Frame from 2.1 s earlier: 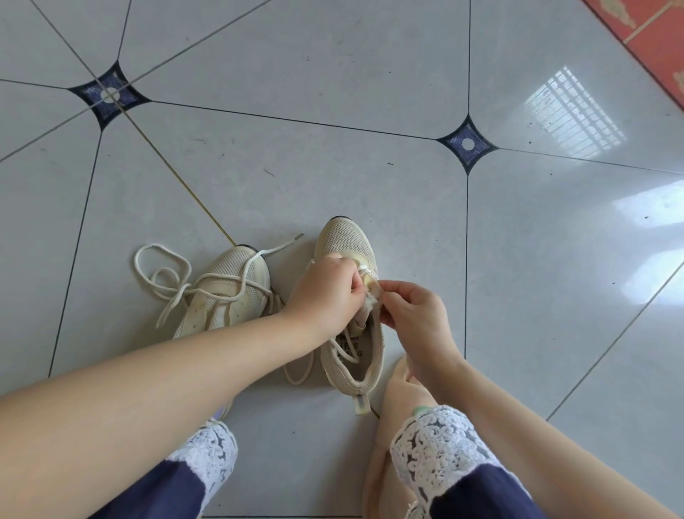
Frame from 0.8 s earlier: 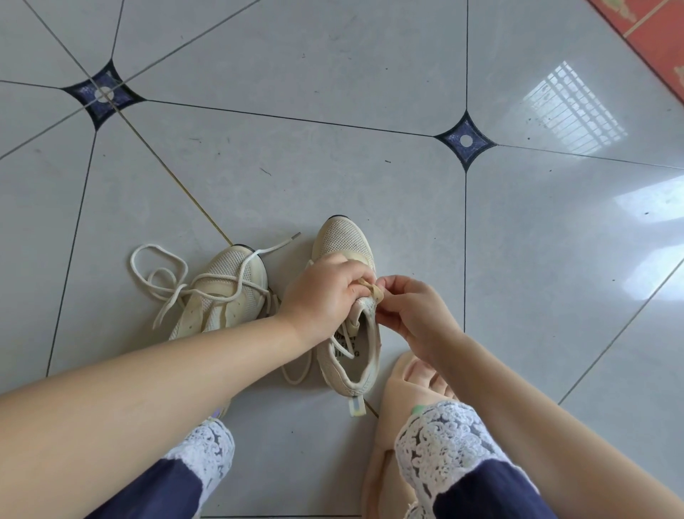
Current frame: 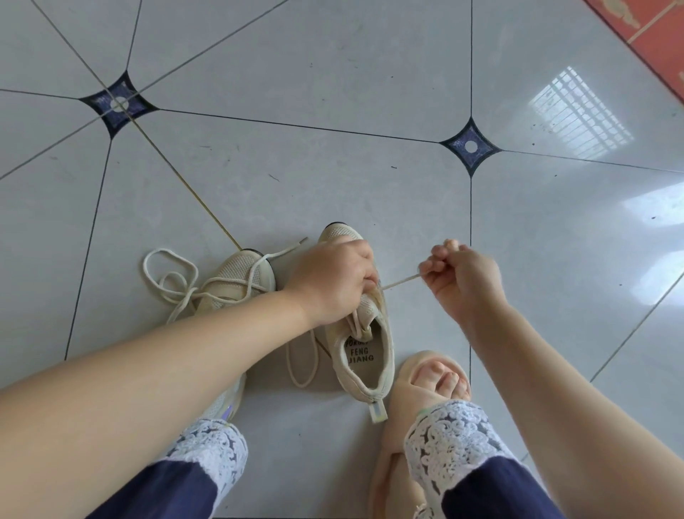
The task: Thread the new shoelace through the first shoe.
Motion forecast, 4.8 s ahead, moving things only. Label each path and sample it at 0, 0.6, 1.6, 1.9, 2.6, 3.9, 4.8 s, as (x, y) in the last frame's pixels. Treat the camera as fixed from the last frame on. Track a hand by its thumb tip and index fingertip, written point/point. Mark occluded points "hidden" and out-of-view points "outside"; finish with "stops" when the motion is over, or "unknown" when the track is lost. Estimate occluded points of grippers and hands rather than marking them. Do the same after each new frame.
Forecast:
cream mesh sneaker: (354, 316) (352, 314) (351, 315) (344, 313) (335, 307) (332, 306) (325, 313)
white shoelace: (393, 285) (368, 290) (360, 267) (358, 273) (353, 273) (362, 277) (312, 283)
left hand: (374, 277)/(375, 280) (399, 328)/(372, 267) (345, 348)/(351, 282) (326, 335)/(357, 297) (354, 318)/(350, 311) (333, 337)/(322, 279) (306, 301)/(309, 284)
right hand: (440, 265)/(452, 249) (368, 291)/(365, 287) (367, 289)/(359, 270) (370, 280)/(370, 282) (368, 282)/(369, 284) (420, 277)/(399, 275) (337, 300)/(304, 280)

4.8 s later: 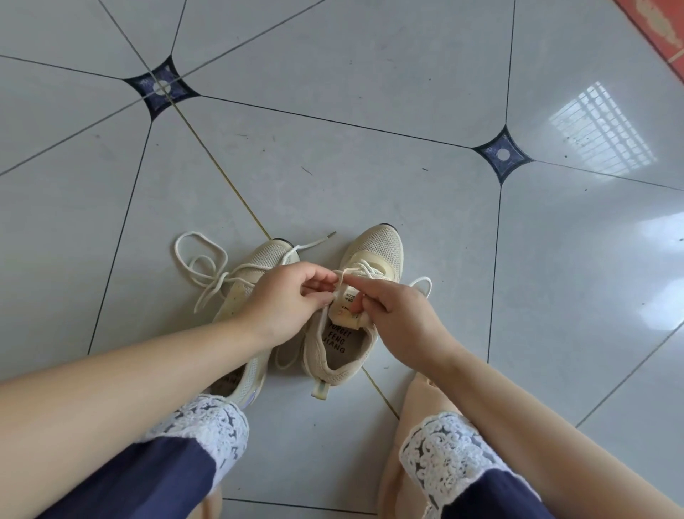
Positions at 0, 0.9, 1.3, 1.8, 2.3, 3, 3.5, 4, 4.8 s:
white shoelace: (344, 277) (343, 277) (342, 280) (340, 282) (340, 285) (347, 286) (331, 283) (305, 297) (304, 236)
left hand: (337, 294)/(342, 277) (339, 283)/(341, 279) (339, 283)/(334, 274) (347, 284)/(330, 276) (344, 291)/(334, 279) (347, 300)/(338, 281) (316, 262)/(316, 260) (304, 232)/(306, 226) (263, 179)/(260, 189)
right hand: (368, 295)/(336, 273) (356, 271)/(344, 265) (349, 286)/(347, 286) (351, 289)/(350, 292) (352, 293)/(345, 293) (353, 303)/(346, 284) (328, 293)/(335, 282) (346, 304)/(354, 289) (346, 301)/(353, 276)

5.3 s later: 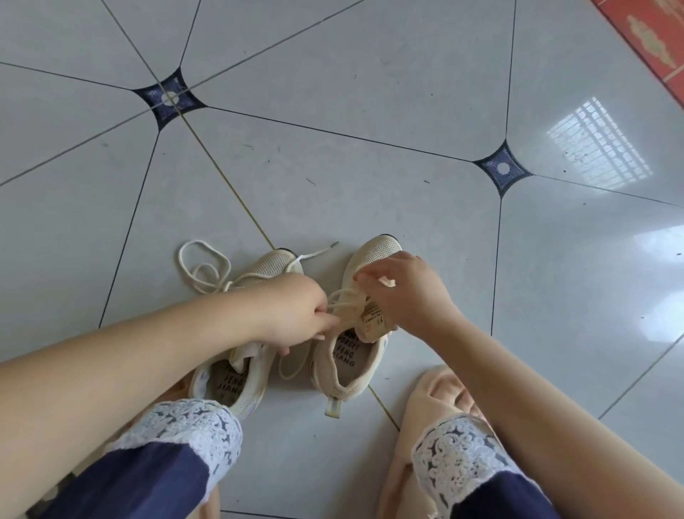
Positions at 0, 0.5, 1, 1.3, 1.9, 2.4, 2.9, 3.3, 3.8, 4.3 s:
white shoelace: (337, 299) (351, 274) (366, 288) (386, 296) (376, 287) (375, 282) (340, 299) (354, 323) (360, 329) (355, 333)
left hand: (342, 314)/(312, 331) (353, 253)/(357, 280) (387, 258)/(394, 265) (393, 331)/(401, 308) (368, 304)/(374, 315) (375, 308)/(387, 315) (376, 246)/(392, 250) (379, 287)/(382, 290) (380, 298)/(382, 298) (393, 297)/(391, 297)
right hand: (362, 273)/(352, 277) (358, 284)/(355, 284) (394, 315)/(400, 299) (397, 329)/(402, 294) (373, 334)/(389, 308) (388, 284)/(392, 289) (367, 327)/(366, 334) (380, 309)/(382, 317) (386, 309)/(377, 312) (386, 314)/(377, 314)

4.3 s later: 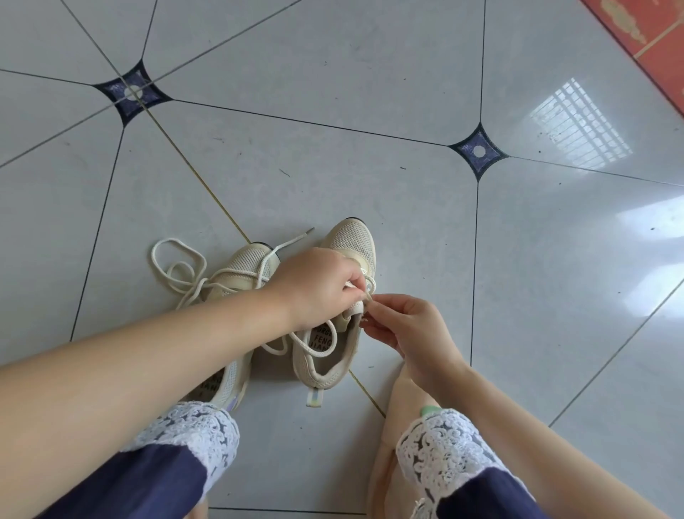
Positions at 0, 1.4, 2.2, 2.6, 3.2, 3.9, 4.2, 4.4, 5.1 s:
cream mesh sneaker: (337, 304) (330, 318) (323, 331) (325, 332) (324, 338) (324, 321) stops
white shoelace: (332, 323) (355, 313) (351, 324) (354, 319) (340, 319) (378, 314) (401, 301) (353, 301) (404, 290)
left hand: (368, 284)/(368, 285) (359, 307)/(359, 312) (349, 314)/(346, 317) (352, 325)/(352, 330) (353, 329)/(352, 333) (351, 322)/(348, 317) (352, 321)/(348, 311) (350, 323)/(350, 302) (351, 322)/(347, 302)
right hand: (364, 303)/(355, 303) (361, 331)/(350, 321) (350, 332)/(342, 329) (354, 337)/(348, 330) (350, 340)/(350, 342) (449, 304)/(436, 311) (485, 279)/(500, 276) (350, 301)/(356, 307) (471, 264)/(467, 268)

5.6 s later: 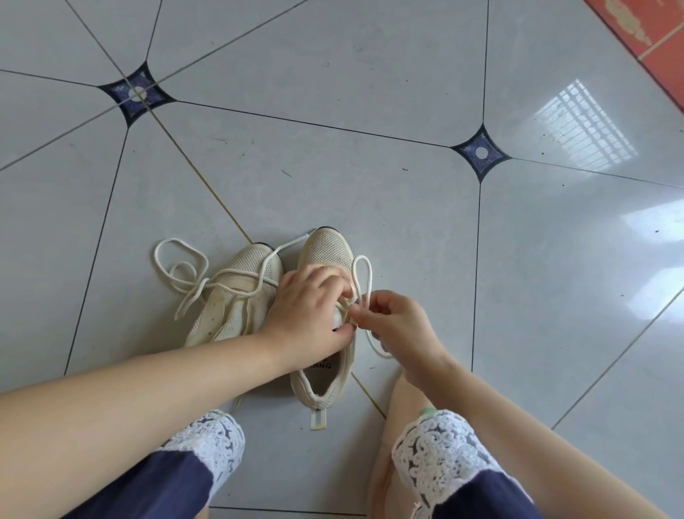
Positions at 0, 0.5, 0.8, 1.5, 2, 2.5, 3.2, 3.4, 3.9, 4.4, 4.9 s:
cream mesh sneaker: (324, 319) (343, 309) (342, 310) (339, 307) (338, 308) (346, 313) (352, 311) (350, 311) (351, 311) (342, 318) (336, 318)
white shoelace: (362, 301) (377, 304) (359, 288) (344, 285) (349, 282) (329, 300) (357, 285) (353, 284) (349, 285) (350, 300) (350, 297)
left hand: (349, 325)/(345, 300) (362, 319)/(356, 267) (331, 315)/(330, 283) (301, 311)/(310, 297) (338, 300)/(329, 295) (283, 285)/(281, 291) (361, 312)/(342, 276) (350, 307)/(339, 271) (349, 329)/(340, 285) (331, 313)/(329, 313) (325, 310)/(320, 310)
right hand: (349, 308)/(354, 318) (381, 303)/(386, 312) (399, 309)/(412, 285) (363, 322)/(351, 315) (357, 323)/(348, 311) (383, 325)/(374, 317) (371, 282)/(361, 280) (360, 279)/(356, 280) (353, 290)/(349, 288) (360, 303)/(358, 306) (371, 305)/(371, 301)

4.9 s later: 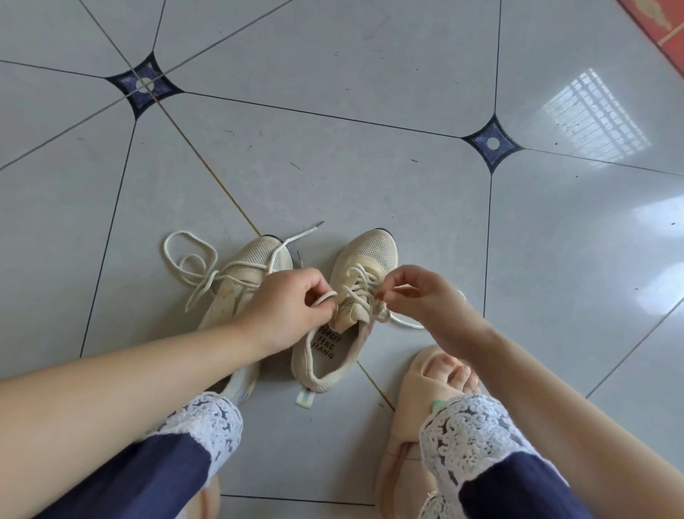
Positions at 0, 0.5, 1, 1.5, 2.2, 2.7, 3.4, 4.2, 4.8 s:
white shoelace: (360, 289) (361, 294) (366, 294) (362, 291) (351, 295) (356, 290) (350, 289) stops
left hand: (335, 302)/(331, 302) (371, 320)/(370, 274) (337, 348)/(346, 318) (333, 312)/(345, 279) (347, 304)/(350, 284) (333, 292)/(338, 284) (338, 308)/(334, 294) (317, 312)/(333, 290) (315, 263)/(311, 262)
right hand: (381, 297)/(382, 294) (369, 300)/(372, 299) (378, 298)/(376, 298) (383, 294)/(380, 289) (353, 299)/(355, 296) (383, 313)/(382, 315) (383, 301)/(384, 298) (366, 324)/(349, 313) (444, 252)/(429, 247)

